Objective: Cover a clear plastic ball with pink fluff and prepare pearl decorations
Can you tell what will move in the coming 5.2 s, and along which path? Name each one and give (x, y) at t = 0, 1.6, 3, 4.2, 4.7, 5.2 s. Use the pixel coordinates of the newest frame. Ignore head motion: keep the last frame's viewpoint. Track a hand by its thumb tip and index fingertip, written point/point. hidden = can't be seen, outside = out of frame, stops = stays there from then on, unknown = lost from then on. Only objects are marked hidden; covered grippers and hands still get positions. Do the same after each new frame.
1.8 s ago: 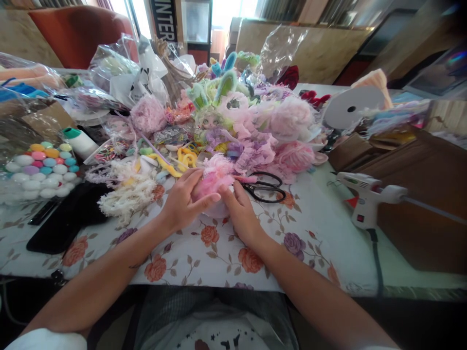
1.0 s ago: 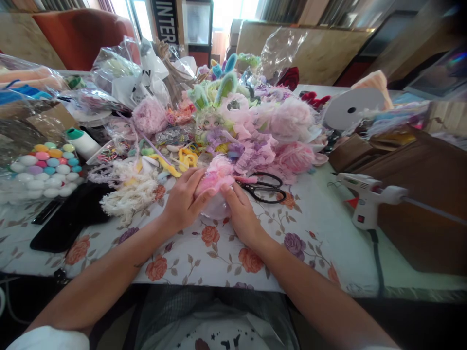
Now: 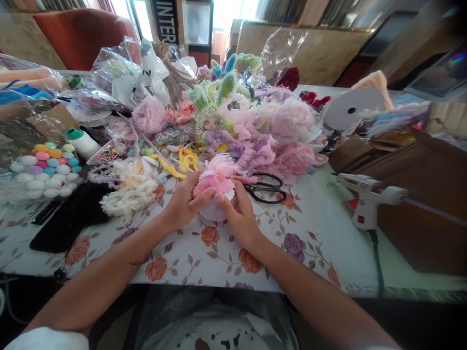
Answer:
clear plastic ball with pink fluff: (216, 189) (215, 182) (213, 179) (203, 175) (198, 175) (197, 171)
white hot glue gun: (368, 196) (368, 196) (368, 196) (371, 194) (306, 181) (261, 188)
left hand: (213, 188)/(214, 177) (217, 209)/(220, 180) (216, 197)/(206, 190) (207, 192)/(197, 183) (200, 191)/(194, 177) unknown
right hand: (217, 192)/(221, 181) (216, 197)/(226, 171) (211, 209)/(205, 212) (351, 205)/(361, 207) (285, 196)/(274, 197) (244, 205)/(238, 212)

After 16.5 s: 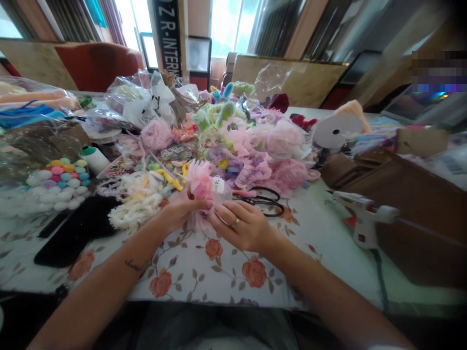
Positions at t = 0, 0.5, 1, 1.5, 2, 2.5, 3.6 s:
clear plastic ball with pink fluff: (207, 189) (210, 191) (209, 192) (210, 192) (211, 193) (212, 194) (217, 193)
right hand: (213, 220)/(211, 217) (215, 216)/(213, 218) (215, 220)/(213, 223) (222, 218)/(215, 221) (226, 209)/(222, 209) (224, 201)/(226, 204) (221, 197)/(219, 192)

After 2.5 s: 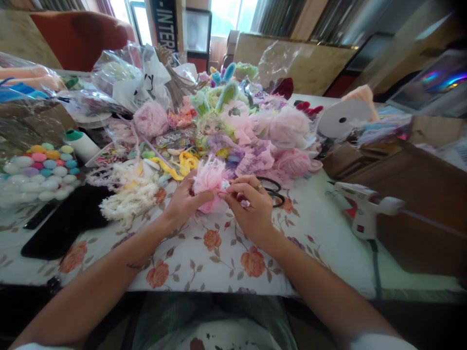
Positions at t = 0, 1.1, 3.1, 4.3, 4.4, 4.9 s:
left hand: (216, 190)/(213, 182) (222, 197)/(210, 168) (221, 194)/(212, 176) unknown
right hand: (224, 192)/(226, 194) (221, 187)/(218, 182) (222, 183)/(218, 185) (219, 188)/(221, 185) stops

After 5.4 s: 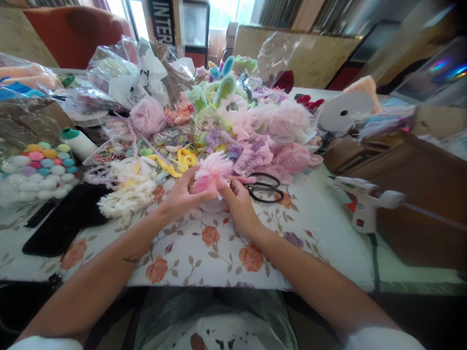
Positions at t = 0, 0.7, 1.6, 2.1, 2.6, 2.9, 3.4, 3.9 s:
clear plastic ball with pink fluff: (212, 180) (212, 178) (209, 177) (210, 177) (210, 178) (211, 178) (216, 180) (226, 173)
left hand: (215, 189)/(207, 166) (212, 189)/(204, 168) (212, 189)/(204, 173) (212, 189)/(204, 171) (213, 189)/(206, 169) (212, 188)/(208, 170) (184, 159)/(188, 159) (212, 192)/(218, 182)
right hand: (219, 179)/(218, 184) (217, 181)/(219, 186) (216, 183)/(216, 185) (215, 182)/(216, 185) (216, 182)/(217, 186) (216, 182)/(218, 186) (228, 175)/(224, 180) unknown

